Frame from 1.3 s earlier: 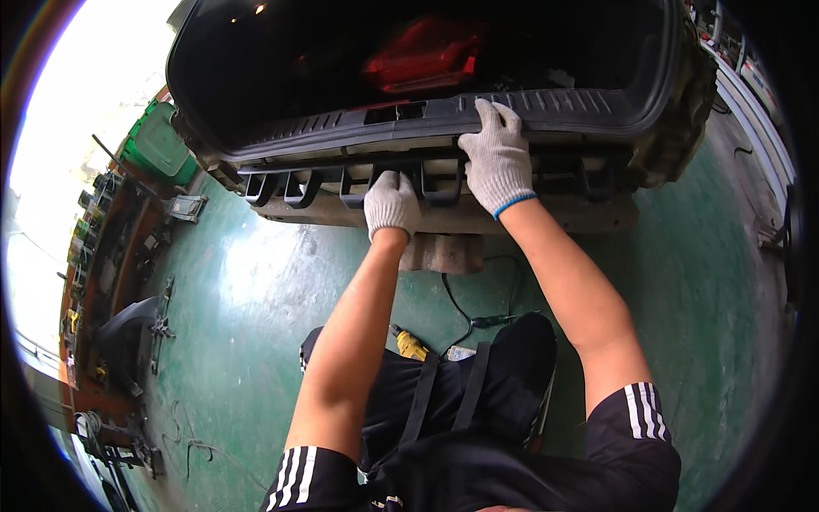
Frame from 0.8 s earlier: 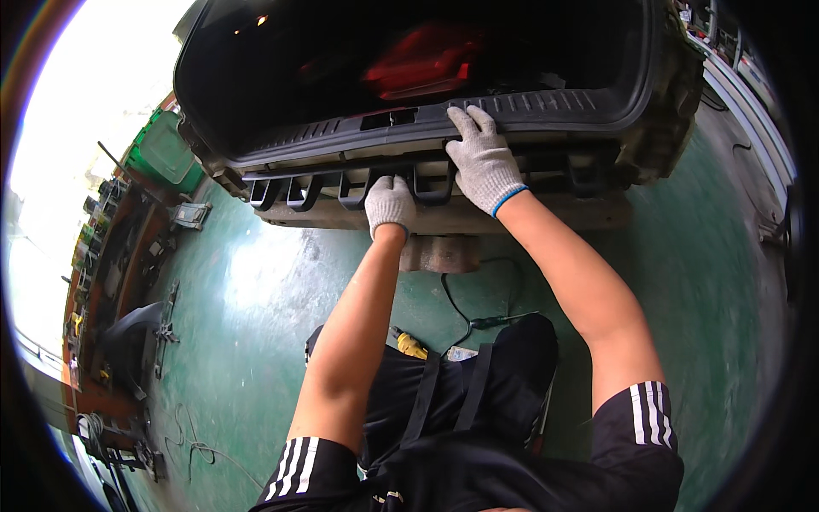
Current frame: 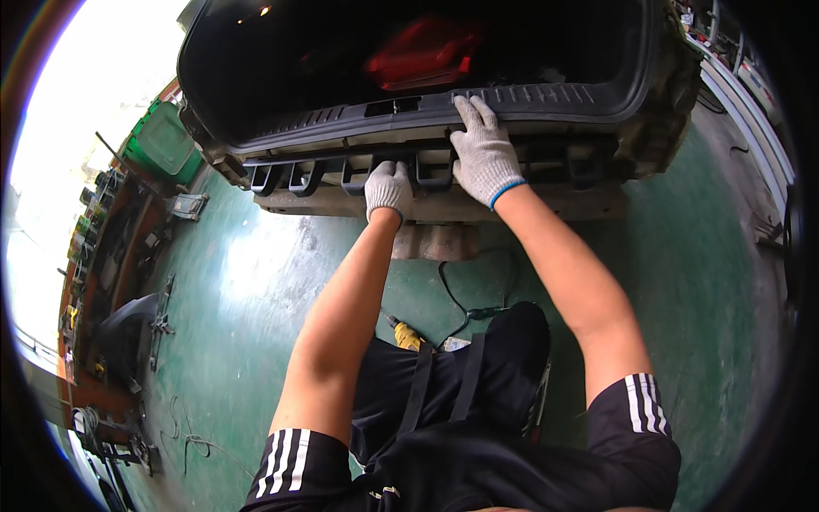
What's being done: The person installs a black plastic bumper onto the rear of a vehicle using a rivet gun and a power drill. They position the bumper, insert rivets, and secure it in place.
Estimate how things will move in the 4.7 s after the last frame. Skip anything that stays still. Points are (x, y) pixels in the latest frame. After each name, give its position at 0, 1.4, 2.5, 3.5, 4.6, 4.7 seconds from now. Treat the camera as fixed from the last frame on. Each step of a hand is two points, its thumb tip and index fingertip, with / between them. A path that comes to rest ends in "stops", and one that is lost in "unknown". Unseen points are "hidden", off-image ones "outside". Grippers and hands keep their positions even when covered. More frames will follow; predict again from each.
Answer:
long-handled rivet gun with red head: hidden hidden (537, 375) (505, 266) (420, 251) (411, 240)
left hand: (400, 160)/(398, 172) (395, 169)/(407, 176) (361, 168)/(393, 185) (446, 287)/(439, 277) (379, 282)/(360, 284) (373, 275)/(354, 280)
right hand: (460, 151)/(458, 139) (443, 153)/(464, 166) (538, 401)/(546, 399) (541, 304)/(545, 298) (463, 279)/(467, 263) (457, 273)/(461, 261)

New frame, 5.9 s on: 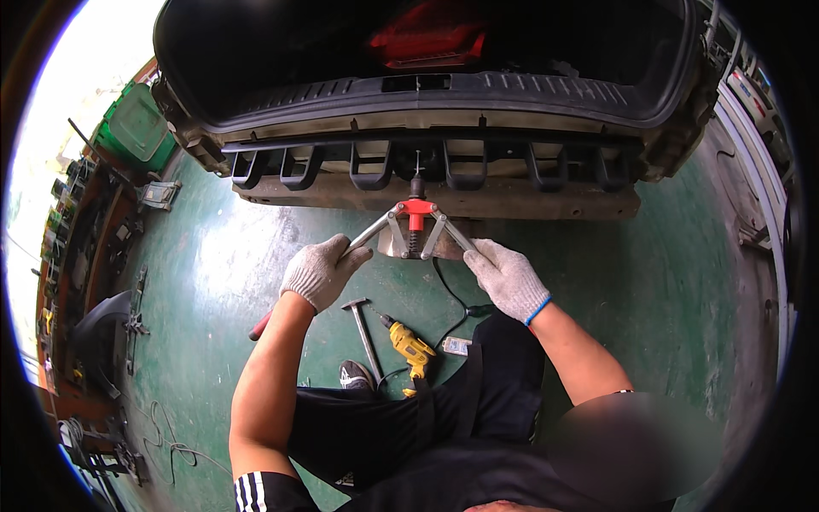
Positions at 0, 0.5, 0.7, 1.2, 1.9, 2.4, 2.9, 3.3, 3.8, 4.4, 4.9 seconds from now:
long-handled rivet gun with red head: (416, 216) (418, 205) (424, 195) (413, 217) (416, 215) (417, 211) (417, 209) (415, 208) (417, 187) stops
left hand: (369, 253)/(343, 262) (366, 237)/(340, 246) (373, 227)/(345, 235) (363, 255)/(334, 269) (366, 252)/(338, 264) (367, 247)/(338, 258) (368, 245)/(341, 254) (365, 237)/(341, 242) (352, 230)/(332, 228) (289, 276)/(268, 296) (365, 339)/(362, 335)
right hand: (469, 257)/(465, 252) (473, 243)/(468, 252) (476, 236)/(471, 245) (468, 257)/(463, 264) (470, 256)/(467, 261) (472, 249)/(468, 259) (473, 246)/(472, 256) (474, 239)/(471, 246) (473, 223)/(472, 237) (541, 336)/(521, 274) (430, 372)/(451, 309)

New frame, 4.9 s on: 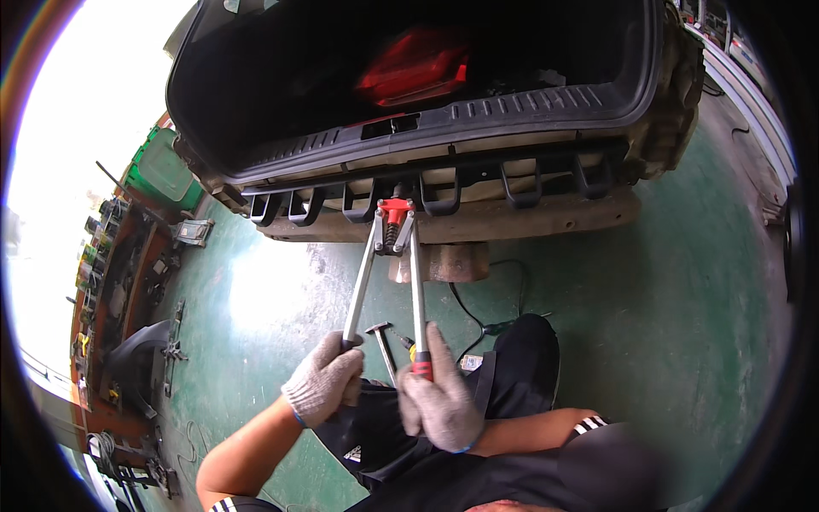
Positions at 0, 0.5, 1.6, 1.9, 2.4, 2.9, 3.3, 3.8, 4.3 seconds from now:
long-handled rivet gun with red head: (395, 224) (391, 230) (395, 209) (391, 217) (386, 237) (374, 278) (431, 285) (350, 304) (320, 283)
left hand: (357, 353)/(358, 351) (287, 316)/(295, 309) (315, 317)/(313, 331) (337, 330)/(334, 346) (374, 344)/(381, 346) (332, 385)/(329, 367) (327, 343)/(323, 329) (309, 342)/(300, 335) (304, 318)/(290, 316)
right hand: (412, 382)/(435, 326) (500, 356)/(489, 301) (459, 371)/(464, 318) (427, 374)/(441, 325) (373, 370)/(380, 318) (481, 391)/(479, 335) (532, 320)/(532, 308) (477, 319)/(476, 309) (447, 344)/(452, 340)

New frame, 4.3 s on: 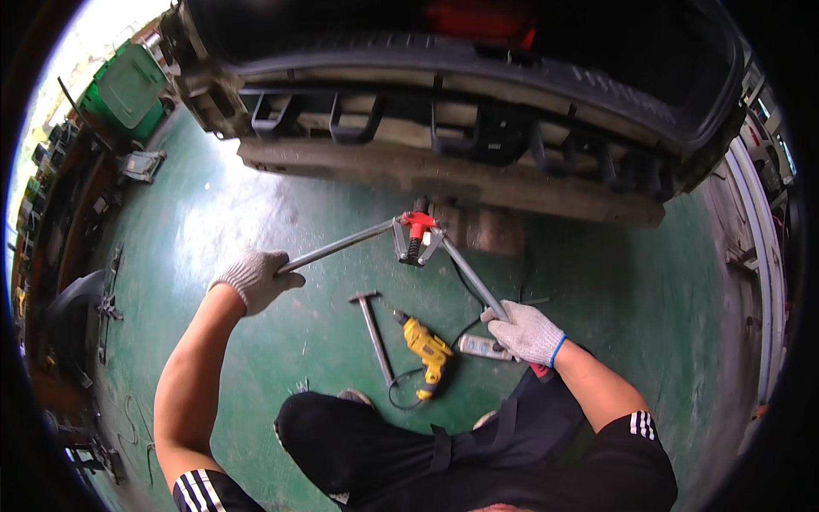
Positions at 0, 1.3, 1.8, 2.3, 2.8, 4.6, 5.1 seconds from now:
long-handled rivet gun with red head: (417, 232) (379, 276) (320, 304) (308, 323) (308, 323) (308, 323) (322, 310)
left hand: (300, 280)/(277, 276) (312, 313)/(302, 314) (322, 368)/(316, 376) (306, 356)/(291, 358) (261, 116)/(283, 110) (320, 390)/(315, 392) (320, 393)/(318, 395)
right hand: (492, 326)/(489, 321) (449, 298)/(451, 296) (456, 165)/(473, 137) (454, 158)/(471, 127) (417, 85)/(417, 27) unknown

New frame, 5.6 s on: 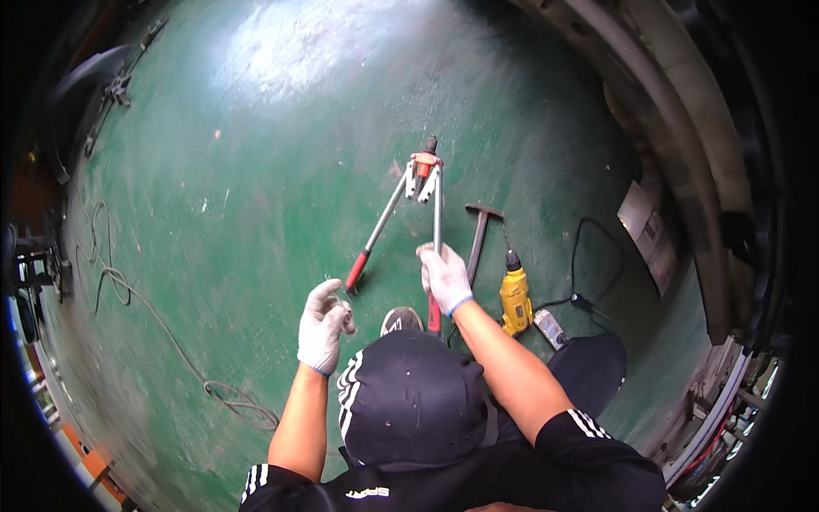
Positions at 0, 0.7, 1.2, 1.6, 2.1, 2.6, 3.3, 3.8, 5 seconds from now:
long-handled rivet gun with red head: (424, 177) (446, 254) (471, 278) (479, 281) (502, 282) (512, 279) (503, 274) (502, 272) (588, 10)
silver blind rivet: (340, 287) (384, 205) (453, 254) (461, 260) hidden hidden hidden hidden outside
left hand: (344, 310)/(338, 283) (366, 199)/(387, 187) (451, 243)/(464, 243) (458, 249)/(470, 250) (490, 259)/(501, 255) (493, 254)/(503, 256) (482, 251)/(493, 239) (482, 242)/(501, 243) outside/(367, 7)
right hand: (423, 254)/(420, 255) (452, 299)/(449, 285) (465, 297)/(477, 277) (476, 308)/(495, 293) (505, 313)/(531, 305) (518, 306)/(542, 308) (512, 301)/(539, 300) (509, 300)/(535, 304) (643, 204)/(641, 140)

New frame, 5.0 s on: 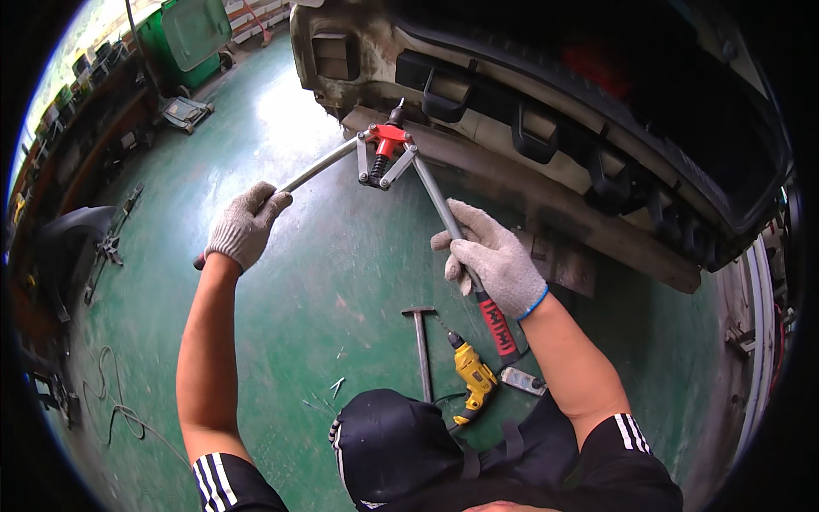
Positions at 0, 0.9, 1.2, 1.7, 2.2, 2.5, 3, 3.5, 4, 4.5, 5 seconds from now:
long-handled rivet gun with red head: (386, 147) (393, 112) (392, 109) (398, 102) (407, 95) (401, 96) (396, 100) (401, 96) (398, 89) (285, 158) (332, 327)
silver blind rivet: (401, 102) (416, 83) hidden hidden hidden hidden hidden hidden hidden hidden hidden
left hand: (288, 197)/(274, 204) (283, 123)/(260, 133) (284, 99)/(257, 106) (251, 88)/(231, 75) (227, 34)/(219, 31) (239, 91)/(217, 101) (244, 184)/(231, 175) (229, 13)/(219, 13) (231, 81)/(209, 79) (248, 318)/(224, 293) (293, 330)/(293, 326)
right hand: (460, 247)/(450, 207) (431, 215)/(427, 187) (419, 210)/(414, 187) (403, 192)/(392, 185) (399, 274)/(363, 271) (369, 263)/(340, 275) (306, 242)/(305, 272) (375, 265)/(353, 286) (354, 260)/(340, 285) (282, 300)/(291, 320) (447, 329)/(446, 324)

